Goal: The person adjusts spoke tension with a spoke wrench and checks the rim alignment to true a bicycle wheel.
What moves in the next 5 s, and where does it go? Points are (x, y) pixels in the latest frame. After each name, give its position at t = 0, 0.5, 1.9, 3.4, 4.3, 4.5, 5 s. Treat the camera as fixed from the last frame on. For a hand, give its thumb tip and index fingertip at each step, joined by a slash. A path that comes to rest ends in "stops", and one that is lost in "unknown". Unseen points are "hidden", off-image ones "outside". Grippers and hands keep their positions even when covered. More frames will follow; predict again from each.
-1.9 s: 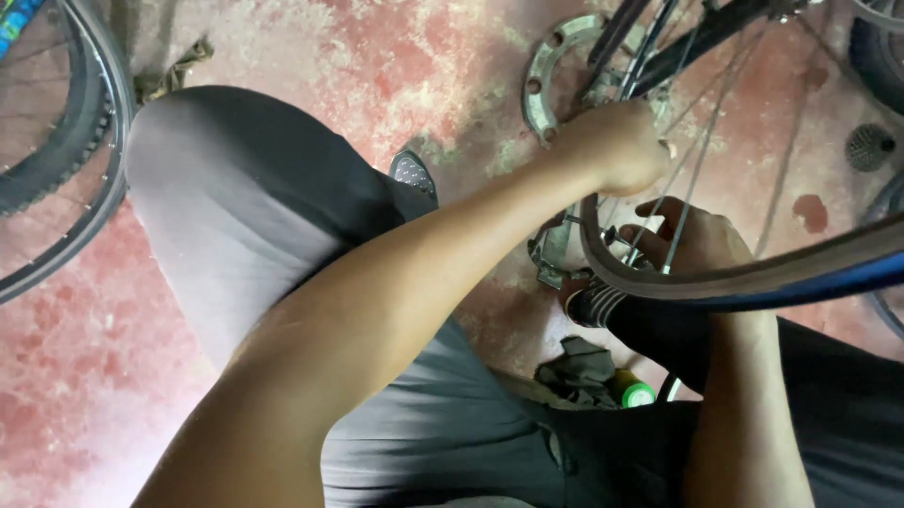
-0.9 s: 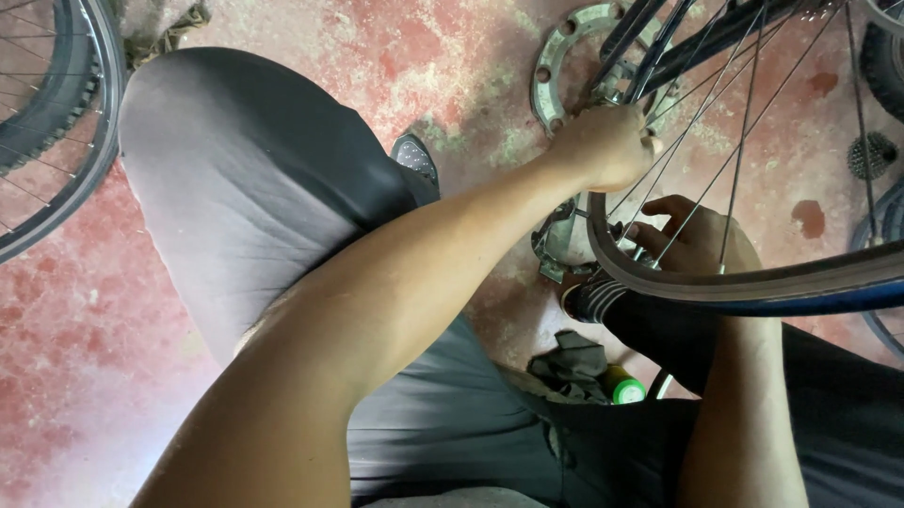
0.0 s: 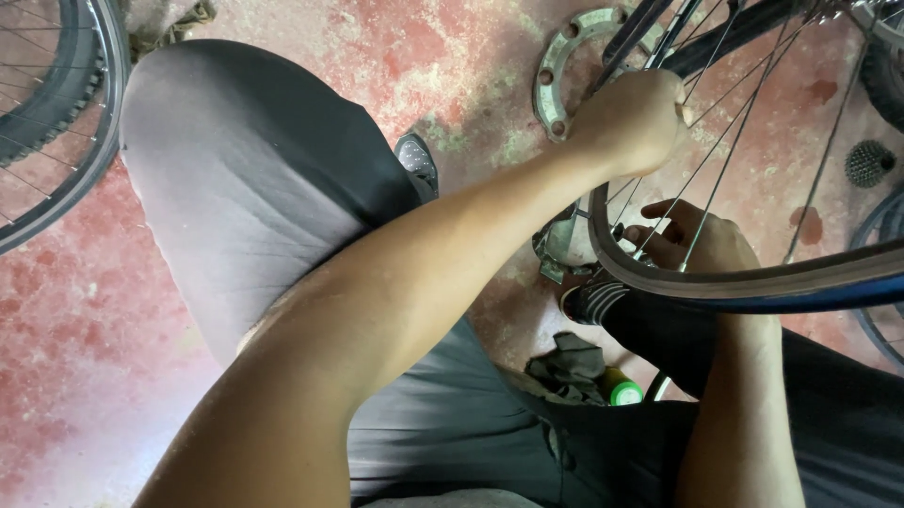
bicycle wheel with blue rim tape: (742, 155) (735, 155) (756, 163) (774, 188) (774, 188) (760, 195) (772, 168)
left hand: (669, 123)/(664, 134) (742, 95)/(706, 130) (547, 193)/(525, 190) (551, 204)/(548, 205) (568, 189)/(567, 198) (615, 149)/(625, 150) (649, 139)/(671, 165)
right hand: (632, 236)/(653, 222) (630, 241)/(650, 224) (636, 251)/(652, 225) (630, 195)/(624, 210) (625, 209)/(623, 203) (618, 226)/(615, 202) (628, 222)/(626, 220)

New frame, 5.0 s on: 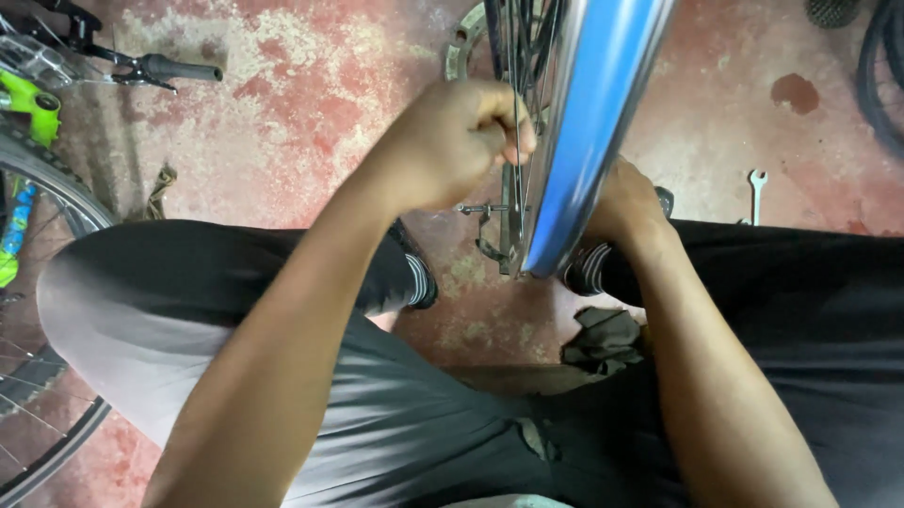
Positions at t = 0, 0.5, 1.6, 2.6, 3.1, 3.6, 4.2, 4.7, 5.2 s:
bicycle wheel with blue rim tape: (586, 127) (567, 134) (596, 132) (654, 118) (633, 125) (634, 120) (658, 125) (643, 122) (648, 138)
left hand: (490, 144)/(523, 155) (473, 139)/(485, 144) (470, 175)/(467, 201) (545, 120)/(549, 155) (549, 76)/(558, 126) (519, 112)/(526, 121) (503, 184)/(508, 195) (498, 189)/(510, 187) (508, 112)/(489, 152)
right hand: (572, 195)/(574, 191) (578, 180)/(587, 185) (574, 178)/(591, 172) (591, 169)/(601, 156) (583, 163)/(593, 147) (601, 170)/(608, 148) (628, 194)/(609, 176) (616, 190)/(616, 198) (618, 192)/(614, 200)

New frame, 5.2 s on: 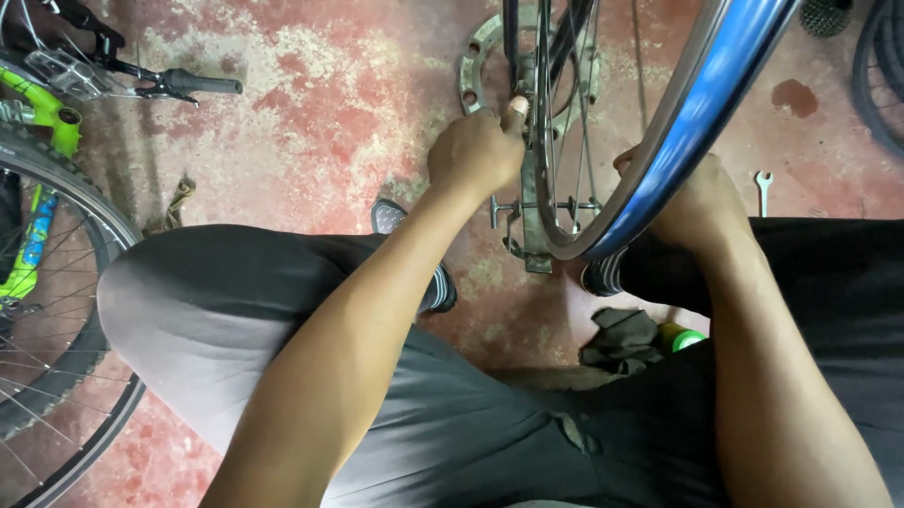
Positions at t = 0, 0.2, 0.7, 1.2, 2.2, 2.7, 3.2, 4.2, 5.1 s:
bicycle wheel with blue rim tape: (661, 127) (661, 128) (658, 129) (669, 130) (658, 128) (626, 133) (603, 135) (567, 127) (577, 127)
left hand: (521, 108)/(500, 150) (533, 111)/(519, 154) (508, 180)/(498, 182) (530, 86)/(541, 148) (512, 69)/(517, 113) (519, 87)/(502, 117) (525, 84)/(522, 144) (527, 78)/(521, 109) (533, 79)/(535, 126)
right hand: (632, 182)/(627, 191) (625, 180)/(623, 188) (610, 179)/(613, 186) (604, 177)/(610, 183) (596, 179)/(602, 172) (598, 161)/(613, 148) (605, 160)/(606, 147) (601, 150)/(590, 204) (615, 139)/(601, 236)

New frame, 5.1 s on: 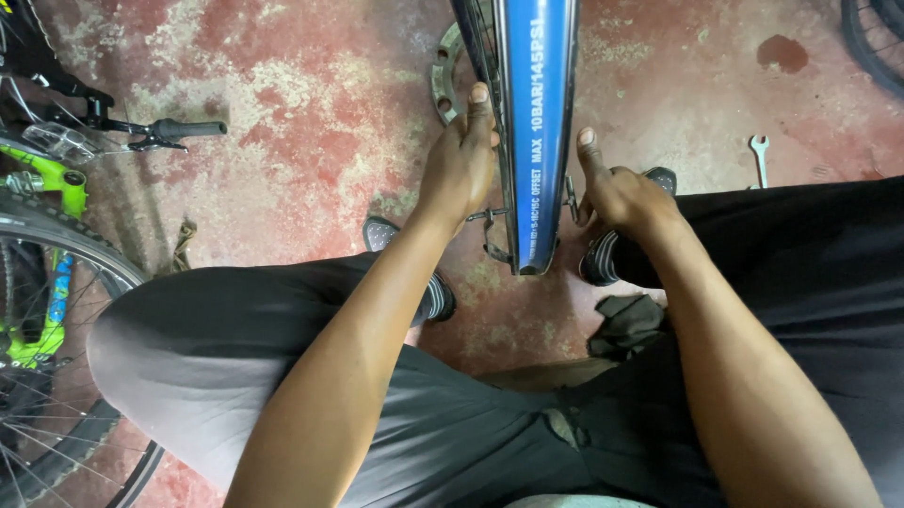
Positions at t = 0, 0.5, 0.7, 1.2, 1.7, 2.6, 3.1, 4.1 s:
bicycle wheel with blue rim tape: (537, 130) (541, 132) (557, 133) (536, 137) (542, 139) (539, 138) stops
left hand: (479, 93)/(501, 132) (499, 92)/(519, 127) (491, 94)/(516, 131) (508, 122)/(518, 144) (440, 62)/(478, 89) (477, 84)/(483, 104) (490, 87)/(495, 135) (489, 96)/(501, 134)
right hand: (583, 134)/(587, 230) (576, 144)/(573, 226) (604, 121)/(582, 205) (583, 120)/(576, 182) (579, 139)/(577, 172) (581, 156)/(584, 182) (578, 154)/(581, 185) (578, 162)/(580, 187)

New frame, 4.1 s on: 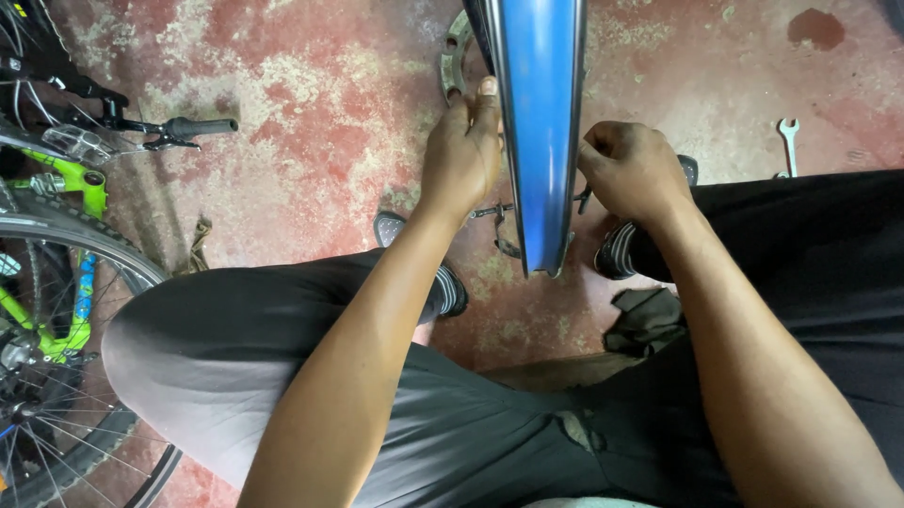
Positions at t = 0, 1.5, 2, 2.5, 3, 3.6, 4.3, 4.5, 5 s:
bicycle wheel with blue rim tape: (541, 134) (523, 135) (520, 134) (518, 135) (512, 134) (521, 133) stops
left hand: (489, 86)/(504, 124) (541, 151)/(538, 134) (542, 149)/(538, 134) (541, 150)/(540, 134) stops
right hand: (586, 151)/(589, 177) (558, 157)/(546, 164) (559, 146)/(544, 139) (568, 157)/(551, 132) (585, 154)/(563, 124) (554, 142)/(535, 150) (611, 93)/(542, 137) (618, 90)/(542, 135) (619, 86)/(534, 139)

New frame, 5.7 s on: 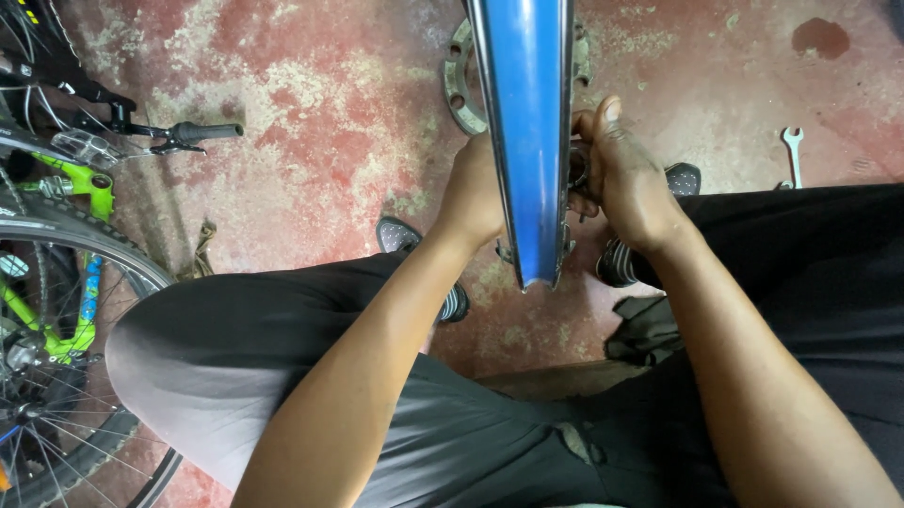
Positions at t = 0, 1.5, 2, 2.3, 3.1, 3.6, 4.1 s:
round silver spoke wrench: (575, 165) (580, 146) (580, 142) (583, 137) (601, 152) (610, 180) (613, 189)
left hand: (552, 151)/(553, 146) (551, 143)/(553, 153) (555, 141)/(554, 160) (549, 143)/(557, 154) (574, 181)/(569, 164) (556, 166)/(551, 153) (555, 164)/(549, 155)
right hand: (617, 96)/(536, 142) (591, 118)/(572, 142) (605, 110)/(564, 122) (606, 105)/(578, 126) (589, 145)/(556, 127) (595, 177)/(567, 157) (599, 189)/(572, 166)

